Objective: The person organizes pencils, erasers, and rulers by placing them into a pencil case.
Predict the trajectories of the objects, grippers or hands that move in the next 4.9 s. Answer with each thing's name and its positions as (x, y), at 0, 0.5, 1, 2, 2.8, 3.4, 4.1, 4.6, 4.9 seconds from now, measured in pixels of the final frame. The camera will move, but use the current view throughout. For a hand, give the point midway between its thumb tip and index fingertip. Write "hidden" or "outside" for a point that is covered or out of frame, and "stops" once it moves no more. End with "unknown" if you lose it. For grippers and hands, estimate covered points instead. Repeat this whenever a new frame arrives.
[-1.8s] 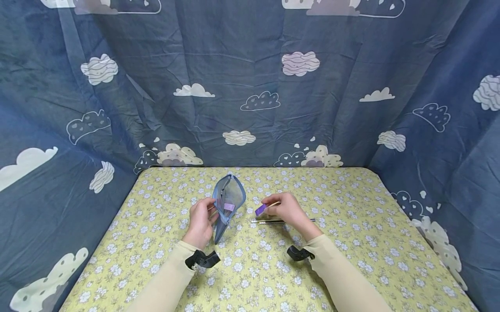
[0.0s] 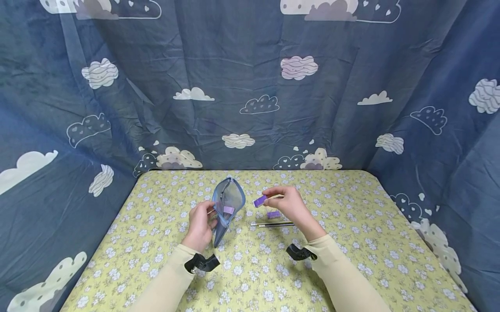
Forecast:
purple eraser: (260, 200) (257, 198) (252, 192) (237, 193) (232, 202) (226, 215) hidden hidden hidden
right hand: (270, 197) (267, 193) (261, 188) (246, 189) (243, 197) (242, 194) (250, 192) (256, 194) (260, 197)

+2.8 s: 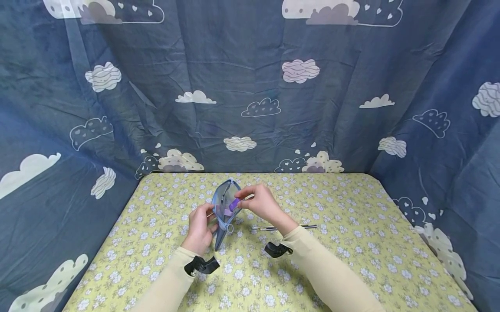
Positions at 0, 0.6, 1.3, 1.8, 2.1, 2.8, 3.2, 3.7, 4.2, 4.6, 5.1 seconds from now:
purple eraser: (234, 205) (227, 218) hidden hidden hidden hidden hidden hidden hidden hidden hidden
right hand: (244, 200) (243, 196) (251, 194) (257, 197) (261, 199) (277, 208) (285, 212) (285, 216) stops

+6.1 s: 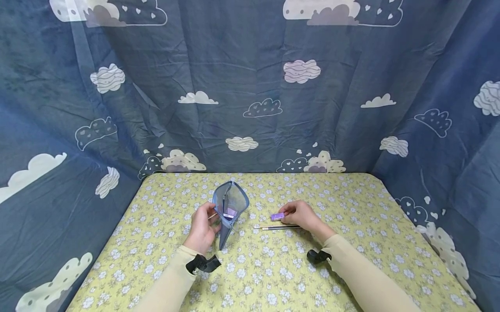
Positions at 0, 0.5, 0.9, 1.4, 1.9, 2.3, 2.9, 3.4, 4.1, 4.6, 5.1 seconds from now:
light purple eraser: (277, 217) (277, 215) (277, 214) (277, 214) (275, 210) (274, 209) (271, 208) (268, 205) (265, 201) (262, 195) (252, 189)
right hand: (287, 216) (287, 213) (286, 212) (286, 211) (285, 207) (282, 206) (279, 205) (277, 203) (274, 199) (271, 193) (261, 187)

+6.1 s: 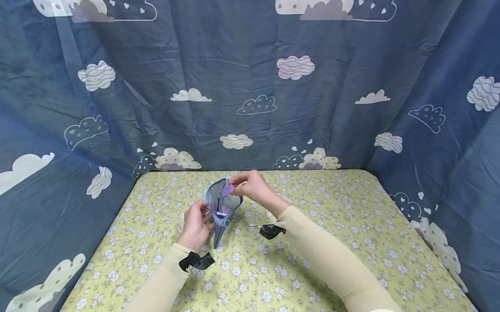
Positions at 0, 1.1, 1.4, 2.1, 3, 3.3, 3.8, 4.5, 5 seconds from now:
dark blue pencil: (268, 225) (268, 225) (268, 225) (268, 225) (268, 225) (268, 225) (268, 225) (268, 225) (288, 230)
right hand: (238, 187) (230, 190) (231, 191) (244, 191) (267, 199) (274, 204) (283, 212) (294, 220) (295, 222)

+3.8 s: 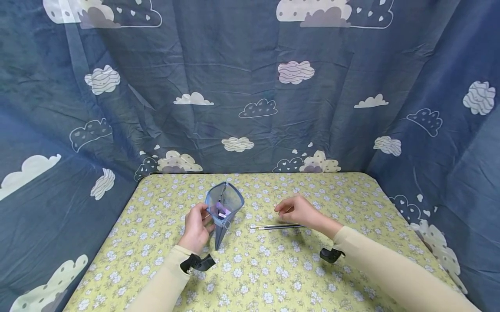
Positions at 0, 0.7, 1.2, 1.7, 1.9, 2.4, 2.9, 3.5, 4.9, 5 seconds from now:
right hand: (284, 213) (295, 221) (296, 224) (296, 226) (296, 227) (296, 229) (297, 230) (300, 227) (289, 215) (287, 214)

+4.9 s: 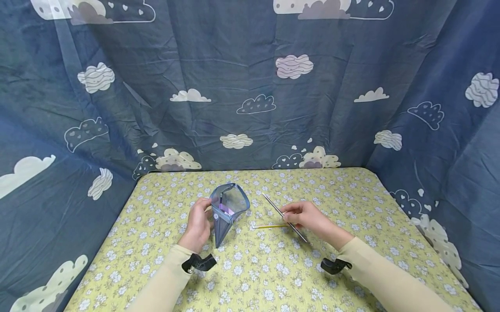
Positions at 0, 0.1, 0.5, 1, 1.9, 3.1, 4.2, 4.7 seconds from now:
dark blue pencil: (284, 217) (283, 217) (277, 216) (265, 213) (243, 205) (233, 205) (226, 201) hidden
right hand: (288, 213) (287, 212) (281, 209) (269, 207) (247, 201) (238, 200) (233, 200) (239, 194)

